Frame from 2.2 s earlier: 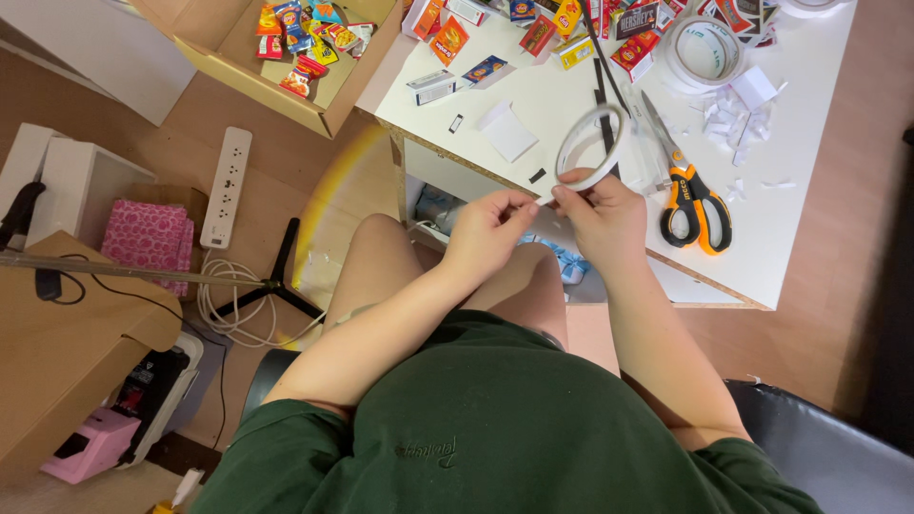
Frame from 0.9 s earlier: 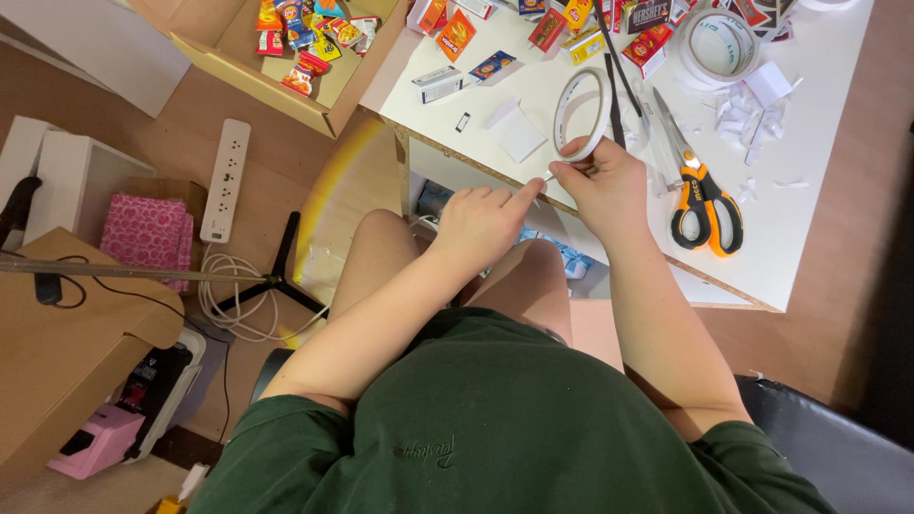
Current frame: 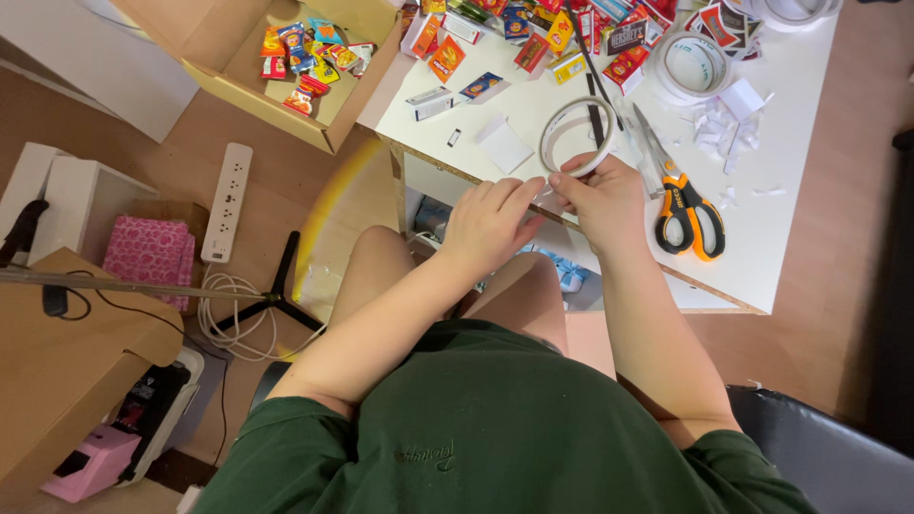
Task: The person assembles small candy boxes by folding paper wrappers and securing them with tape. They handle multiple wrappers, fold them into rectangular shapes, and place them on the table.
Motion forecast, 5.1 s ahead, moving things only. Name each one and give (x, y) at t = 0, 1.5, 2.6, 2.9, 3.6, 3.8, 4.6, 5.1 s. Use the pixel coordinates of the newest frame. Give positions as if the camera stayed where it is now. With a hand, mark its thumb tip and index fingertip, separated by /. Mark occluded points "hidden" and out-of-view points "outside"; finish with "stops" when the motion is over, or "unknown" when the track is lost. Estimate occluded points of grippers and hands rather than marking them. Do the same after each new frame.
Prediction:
thin white tape roll: (577, 137) (608, 176) (610, 168) (607, 176) stops
small black strip piece: (546, 190) (532, 201) (514, 197) (515, 209) (508, 207) (510, 210) (511, 222) (514, 223)
left hand: (535, 214)/(539, 181) (520, 195)/(529, 206) (501, 200)/(508, 205) (505, 205)/(506, 215) (497, 210)/(506, 214) (503, 214)/(514, 215) (503, 228)/(514, 222) (504, 233)/(509, 227)
right hand: (556, 178)/(563, 171) (539, 202)/(541, 200) (559, 179)/(558, 171) (522, 220)/(521, 208) (520, 209)/(515, 204) (520, 211)/(518, 206) (520, 223)/(517, 222) (526, 225)/(517, 224)

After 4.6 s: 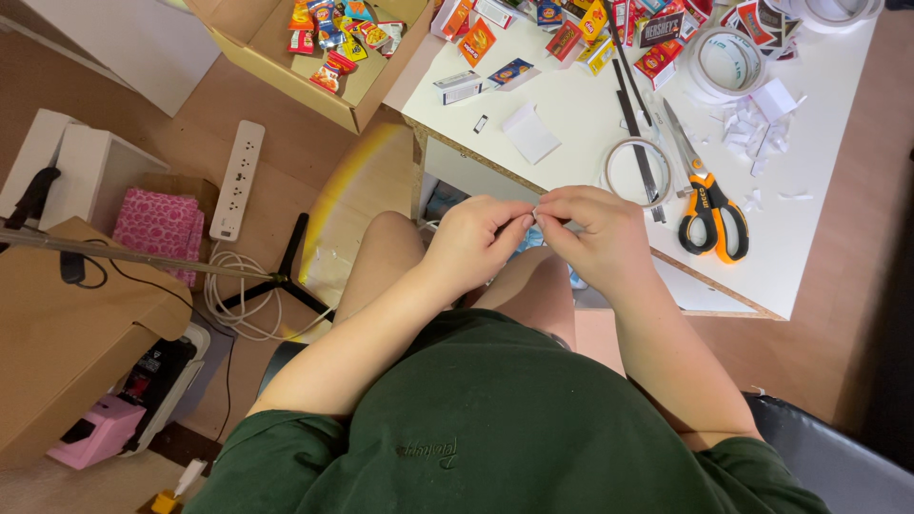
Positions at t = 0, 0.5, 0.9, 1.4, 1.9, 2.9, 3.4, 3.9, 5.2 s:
small black strip piece: (534, 213) (536, 214) (533, 217) (535, 217) (535, 217) (534, 214) (531, 189) (536, 204) (532, 146)
left hand: (525, 219)/(536, 213) (524, 224)/(530, 219) (525, 223)/(529, 225) (528, 221)/(530, 223) (531, 223)/(532, 224) (521, 221)/(523, 223) (517, 195)/(526, 209) (522, 207)/(529, 212) (520, 228)/(527, 167)
right hand: (543, 215)/(539, 213) (549, 217)/(540, 216) (544, 218)/(538, 217) (549, 218)/(538, 214) (544, 217)/(542, 219) (585, 196)/(582, 193) (679, 141)/(675, 125) (543, 197)/(545, 195) (548, 141)/(544, 145)

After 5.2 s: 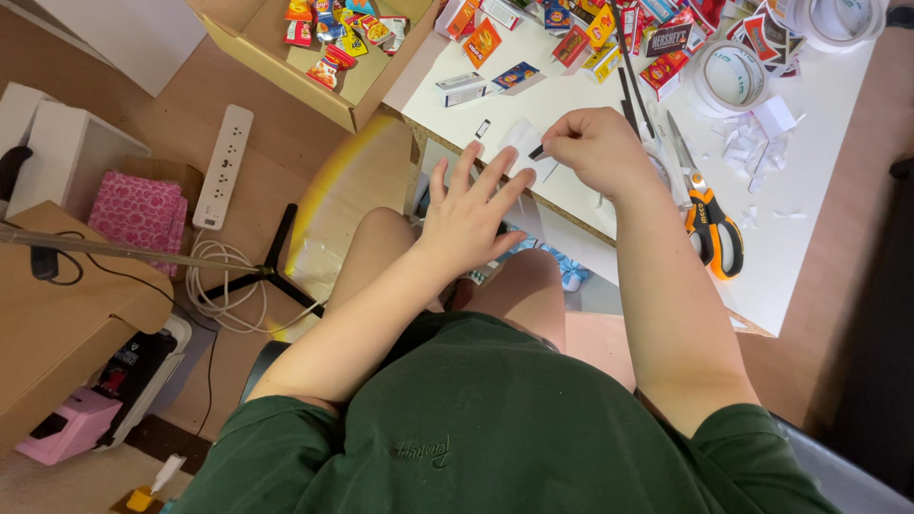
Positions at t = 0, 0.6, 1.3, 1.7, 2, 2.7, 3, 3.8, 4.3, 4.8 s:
small black strip piece: (537, 151) (529, 155) (531, 150) (532, 148) (521, 166) (520, 214) (523, 219) (523, 207) (513, 193) (515, 196)
dark red candy wrapper with white back: (526, 151) (523, 151) (528, 147) (530, 148) (521, 165) (521, 217) (523, 219) (520, 207) (509, 194) (507, 195)
left hand: (521, 234)/(531, 174) (514, 226)/(529, 173) (515, 211)/(529, 156) (503, 210)/(525, 158) (500, 220)/(505, 172) (507, 217)/(511, 225) (509, 225)/(509, 241) (512, 228)/(517, 246) (505, 219)/(513, 234) (497, 232)/(505, 241)
right hand: (553, 147)/(549, 151) (544, 146)/(544, 147) (538, 150)/(547, 136) (543, 134)/(549, 117) (529, 168)/(536, 147) (532, 209)/(544, 177) (534, 207)/(554, 166) (544, 201)/(568, 158) (518, 216)/(517, 212) (519, 219)/(522, 217)

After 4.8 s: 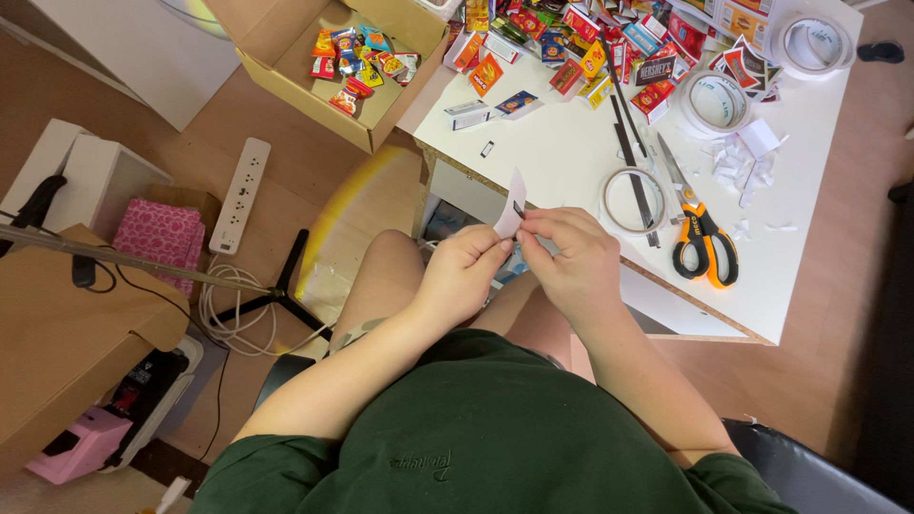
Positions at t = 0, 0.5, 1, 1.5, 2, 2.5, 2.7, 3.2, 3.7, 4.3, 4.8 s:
dark red candy wrapper with white back: (511, 207) (509, 210) (508, 208) (512, 211) (516, 206) (512, 217) (517, 220) (524, 232) (532, 232) (529, 239) (530, 241)
left hand: (502, 243)/(510, 252) (505, 247)/(510, 257) (507, 240)/(514, 256) (504, 235)/(522, 242) (500, 234)/(517, 241) (492, 230)/(500, 247) (501, 233)/(496, 255) (487, 214)/(511, 225) (517, 244)/(519, 221) (515, 243)/(521, 231) (514, 243)/(521, 237)
right hand: (522, 230)/(525, 227) (524, 236)/(524, 232) (534, 234)/(524, 227) (541, 225)/(536, 220) (611, 201)/(618, 173) (690, 157)/(695, 158) (663, 177)/(686, 147) (540, 258)/(546, 251) (530, 256)/(536, 248) (524, 247)/(535, 241) (526, 249)/(535, 243)

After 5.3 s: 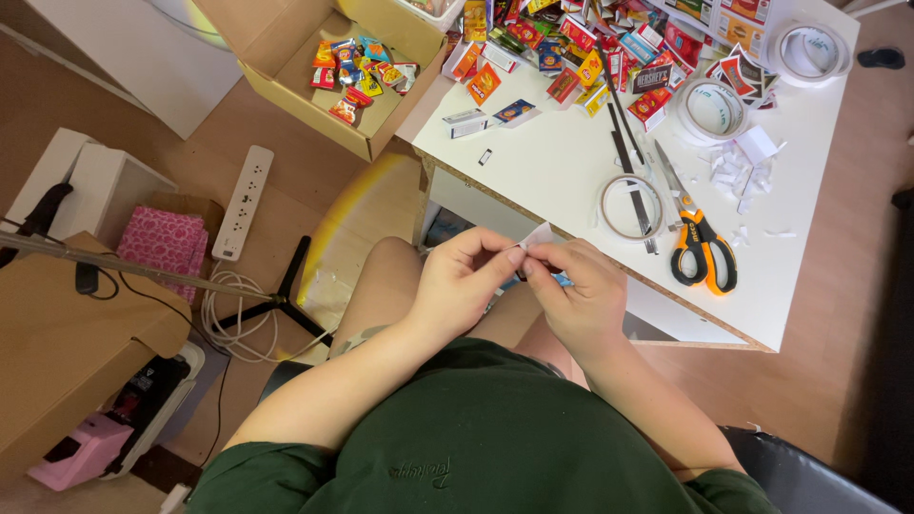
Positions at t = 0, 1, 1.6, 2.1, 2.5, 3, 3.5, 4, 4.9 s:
dark red candy wrapper with white back: (531, 248) (532, 243) (514, 237) (525, 237) (526, 245) (525, 245) (523, 262) (507, 232) (516, 232)
left hand: (521, 251)/(522, 250) (514, 259)/(520, 251) (498, 244)/(501, 239) (512, 257)/(523, 250) (514, 262)/(518, 259) (514, 270)/(518, 261) (514, 268)/(523, 271) (484, 232)/(494, 235) (495, 233)/(497, 229)
right hand: (520, 257)/(530, 251) (527, 269)/(529, 261) (523, 254)/(527, 248) (527, 253)/(529, 251) (528, 259)/(526, 261) (526, 262)/(527, 261) (534, 262)/(532, 263) (617, 233)/(608, 233) (546, 228)/(560, 191)

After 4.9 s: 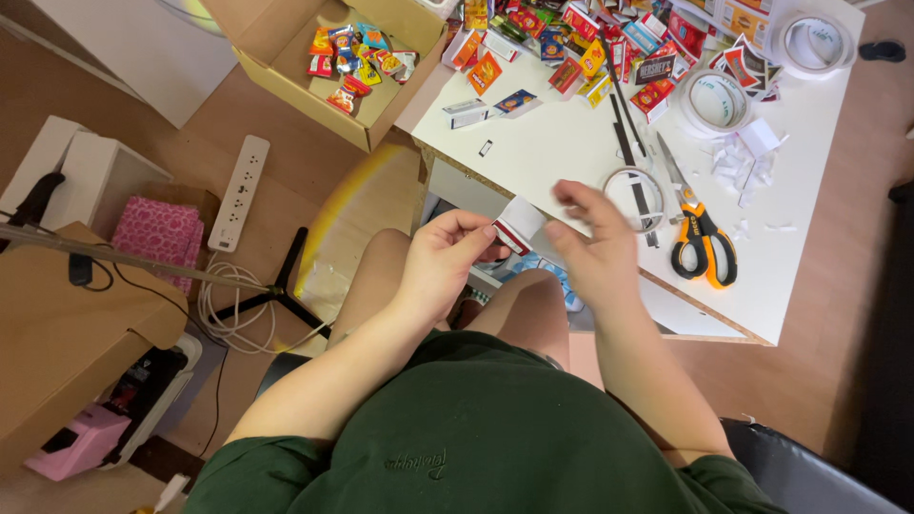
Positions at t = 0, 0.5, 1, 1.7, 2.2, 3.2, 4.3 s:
dark red candy wrapper with white back: (517, 226) (518, 238) (510, 238) (514, 246) stops
left hand: (495, 226)/(497, 222) (504, 240)/(508, 232) (496, 241)/(502, 234) (495, 235)/(503, 239) (500, 241)/(503, 241) stops
right hand: (547, 222)/(562, 184) (511, 245)/(516, 227) (520, 242)/(520, 229) (534, 244)/(516, 242) (534, 242)/(514, 242) (527, 242)/(506, 252) (530, 239)/(534, 226)

